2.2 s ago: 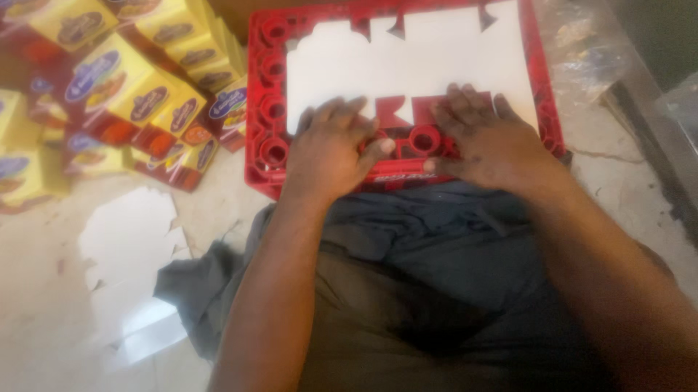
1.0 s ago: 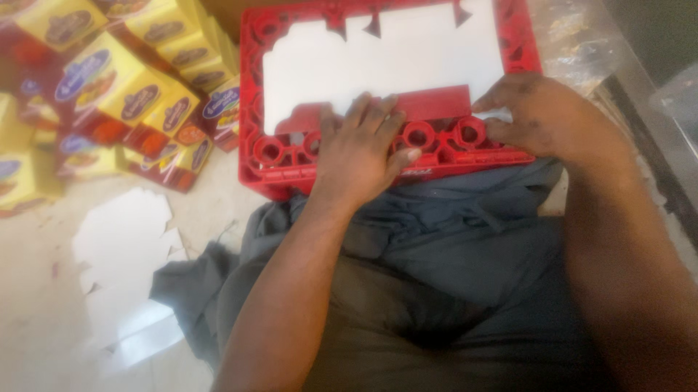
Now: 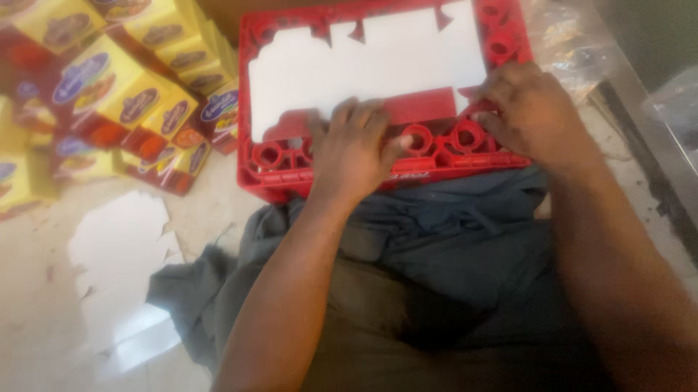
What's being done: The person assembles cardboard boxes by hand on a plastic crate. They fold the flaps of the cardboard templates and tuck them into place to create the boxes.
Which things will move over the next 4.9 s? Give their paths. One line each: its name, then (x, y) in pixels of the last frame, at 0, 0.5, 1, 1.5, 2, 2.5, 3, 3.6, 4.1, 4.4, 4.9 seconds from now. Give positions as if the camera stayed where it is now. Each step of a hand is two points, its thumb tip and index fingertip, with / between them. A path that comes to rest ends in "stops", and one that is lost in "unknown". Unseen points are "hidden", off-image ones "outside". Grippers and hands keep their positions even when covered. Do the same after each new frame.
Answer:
red and yellow cardboard box template with white inside: (368, 72) (348, 86) (419, 70) (452, 101) (466, 87) (464, 85) (466, 82) (468, 81) (469, 89) (468, 95) (465, 96)
left hand: (404, 141)/(384, 118) (375, 119)/(354, 125) (396, 124)/(371, 109) (376, 114)/(359, 91) (377, 143)/(382, 131) (371, 119)/(361, 112) (400, 148)/(372, 131) (404, 151)/(380, 133) (401, 142)/(392, 111) (417, 160)/(403, 119) (420, 173)/(395, 123)
right hand: (484, 114)/(481, 97) (446, 108)/(474, 97) (394, 198)/(407, 169) (451, 123)/(470, 82) (414, 155)/(407, 118) (415, 156)/(406, 125) (418, 149)/(408, 124) (430, 117)/(435, 110) (430, 119)/(433, 100) (430, 123)/(434, 101) (418, 158)/(414, 130)

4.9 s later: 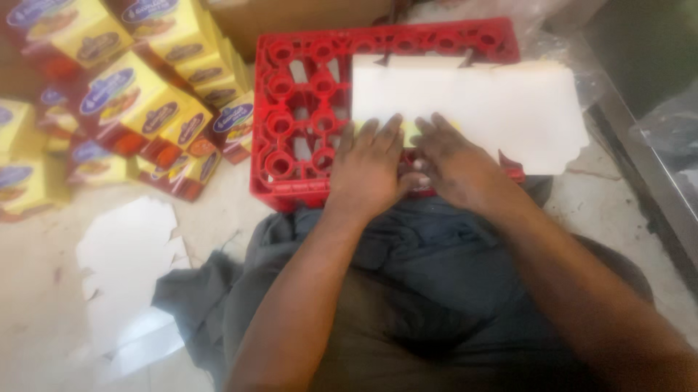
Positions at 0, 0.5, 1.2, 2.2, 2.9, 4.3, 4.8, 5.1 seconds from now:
red and yellow cardboard box template with white inside: (467, 111) (459, 110) (460, 105) (449, 101) (449, 104) (449, 98) (435, 102) (422, 108)
left hand: (423, 181)/(400, 134) (415, 185)/(393, 138) (432, 186)/(412, 133) (423, 177)/(402, 127) (428, 189)/(408, 131) (422, 178)/(408, 129) (415, 176)/(407, 151) (424, 176)/(404, 142)
right hand: (422, 167)/(418, 141) (433, 181)/(424, 143) (427, 187)/(425, 138) (434, 177)/(436, 133) (440, 185)/(435, 135) (444, 157)/(452, 125) (455, 149)/(450, 129) (435, 159)/(438, 128)

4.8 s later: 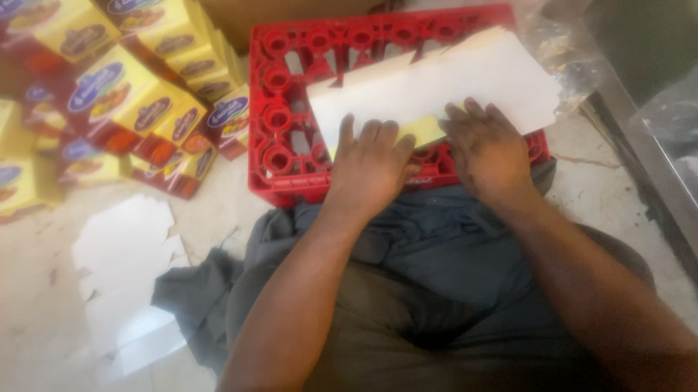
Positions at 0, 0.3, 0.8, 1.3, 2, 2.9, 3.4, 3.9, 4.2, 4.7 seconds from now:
red and yellow cardboard box template with white inside: (432, 94) (419, 100) (422, 92) (414, 94) (403, 94) (385, 100) (385, 98) (384, 99) (378, 97) (374, 87)
left hand: (413, 171)/(404, 145) (422, 171)/(401, 136) (428, 177)/(418, 131) (427, 176)/(409, 129) (409, 167)/(398, 132) (419, 160)/(406, 129) (421, 165)/(406, 127) (418, 168)/(404, 127) (409, 158)/(397, 131) (426, 161)/(415, 120)
right hand: (454, 142)/(447, 122) (432, 152)/(436, 121) (431, 173)/(441, 120) (430, 181)/(436, 122) (443, 163)/(445, 123) (478, 138)/(474, 127) (456, 137)/(452, 115) (431, 173)/(432, 127) (465, 146)/(467, 114) (452, 157)/(470, 149)

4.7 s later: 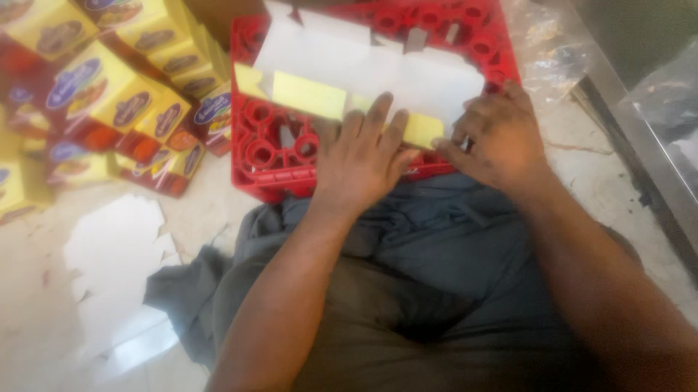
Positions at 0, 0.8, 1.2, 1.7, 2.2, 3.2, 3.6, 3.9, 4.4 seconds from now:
red and yellow cardboard box template with white inside: (360, 78) (368, 67) (366, 66) (366, 67) (372, 65) (466, 81) (479, 95) (469, 80) (506, 89)
left hand: (414, 154)/(401, 112) (408, 168)/(392, 164) (394, 158)/(389, 161) (401, 161)/(396, 157) (391, 152)/(387, 151) (422, 107)/(412, 25) (459, 94)/(461, 63) (485, 102)/(475, 62) (449, 105)/(457, 61)
right hand: (442, 148)/(460, 140) (439, 150)/(434, 137) (433, 139)/(434, 133) (426, 140)/(435, 131) (441, 131)/(434, 125) (634, 0)/outside (473, 103)/(497, 48) (491, 93)/(490, 74) (580, 41)/(603, 3)

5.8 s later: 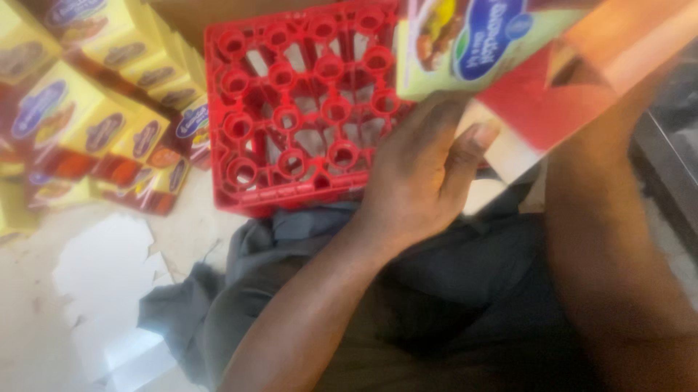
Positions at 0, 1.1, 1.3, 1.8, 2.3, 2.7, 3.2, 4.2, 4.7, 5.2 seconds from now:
red and yellow cardboard box template with white inside: (534, 76) (420, 89) (452, 68) (414, 54) (364, 44) (370, 46) (388, 45) (413, 80) (391, 75) (394, 152)
left hand: (490, 129)/(473, 92) (510, 139)/(475, 128) (455, 102)/(409, 61) (281, 29)/outside (307, 39)/(262, 12) (405, 81)/(382, 49) (411, 89)/(393, 61) (423, 146)/(406, 138) (454, 148)/(428, 111) (394, 80)/(365, 56)
right hand: (589, 14)/(557, 17) (573, 84)/(553, 40) (599, 60)/(599, 5) (476, 110)/(460, 52) (465, 77)/(452, 60) (486, 65)/(491, 52) (469, 77)/(482, 72) (476, 59)/(500, 22) (473, 69)/(480, 48) (496, 66)/(501, 53)

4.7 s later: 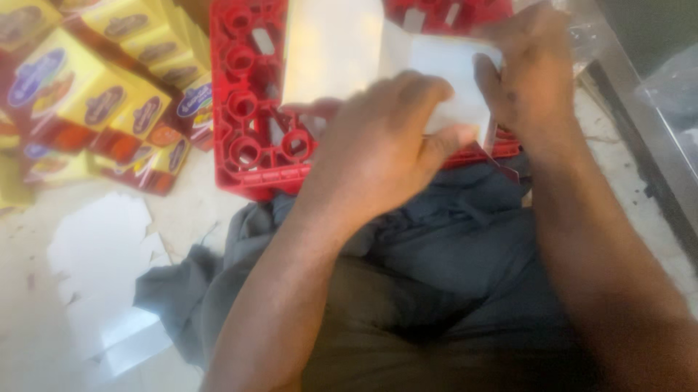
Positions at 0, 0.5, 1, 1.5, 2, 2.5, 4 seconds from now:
red and yellow cardboard box template with white inside: (398, 65) (402, 142) (407, 162) (404, 172) (397, 165) (347, 63) (438, 21)
left hand: (464, 138)/(438, 100) (406, 65)/(378, 38) (377, 64)/(377, 63) (411, 89)/(403, 90) (425, 89)/(409, 57) (436, 91)/(419, 26) (396, 97)/(394, 64)
right hand: (483, 61)/(491, 38) (510, 54)/(516, 42) (476, 80)/(468, 70) (449, 103)/(453, 90) (439, 93)/(447, 80) (474, 57)/(463, 46) (439, 65)/(483, 22)

